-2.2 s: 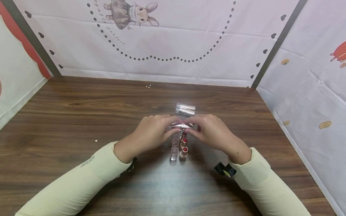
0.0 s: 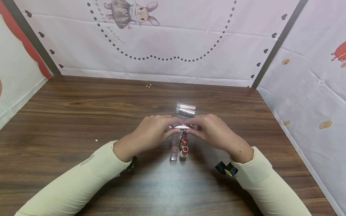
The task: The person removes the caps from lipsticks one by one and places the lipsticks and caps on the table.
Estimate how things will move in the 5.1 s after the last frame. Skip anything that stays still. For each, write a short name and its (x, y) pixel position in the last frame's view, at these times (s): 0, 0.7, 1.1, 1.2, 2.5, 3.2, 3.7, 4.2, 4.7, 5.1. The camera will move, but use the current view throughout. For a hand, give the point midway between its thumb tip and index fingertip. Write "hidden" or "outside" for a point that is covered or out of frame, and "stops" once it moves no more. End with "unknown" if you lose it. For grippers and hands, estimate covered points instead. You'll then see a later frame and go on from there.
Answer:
clear lipstick cap: (175, 126) (174, 124) (173, 124) (172, 124) (171, 120) (173, 123) (172, 127) (171, 129) (174, 128) (175, 127)
left hand: (176, 127) (176, 126) (174, 125) (174, 125) (170, 122) (168, 124) (165, 127) (164, 129) stops
right hand: (177, 127) (178, 126) (179, 126) (179, 126) (183, 123) (180, 129) (179, 131) stops

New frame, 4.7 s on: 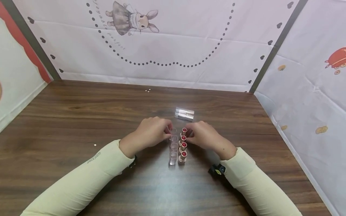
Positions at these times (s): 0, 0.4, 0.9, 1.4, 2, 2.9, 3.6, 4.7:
clear lipstick cap: (179, 115) (179, 115) (179, 115) (179, 114) (179, 117) (176, 116) (175, 120) (174, 122)
left hand: (165, 134) (165, 135) (165, 136) (165, 136) (165, 135) (167, 116) (171, 121) (171, 123)
right hand: (178, 137) (178, 138) (182, 122) (182, 117) (181, 118) (181, 119) (178, 122) (176, 123)

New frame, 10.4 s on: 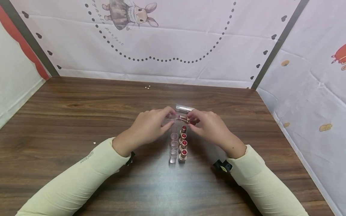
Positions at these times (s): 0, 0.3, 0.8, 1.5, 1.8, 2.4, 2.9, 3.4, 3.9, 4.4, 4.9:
left hand: (168, 119) (168, 118) (167, 118) (166, 120) (165, 122) (163, 127) (165, 122) (166, 122) (166, 122) (164, 120) (163, 119)
right hand: (181, 122) (180, 122) (180, 121) (179, 124) (179, 126) (179, 128) (179, 127) (179, 125) (186, 113) (182, 109) (185, 113)

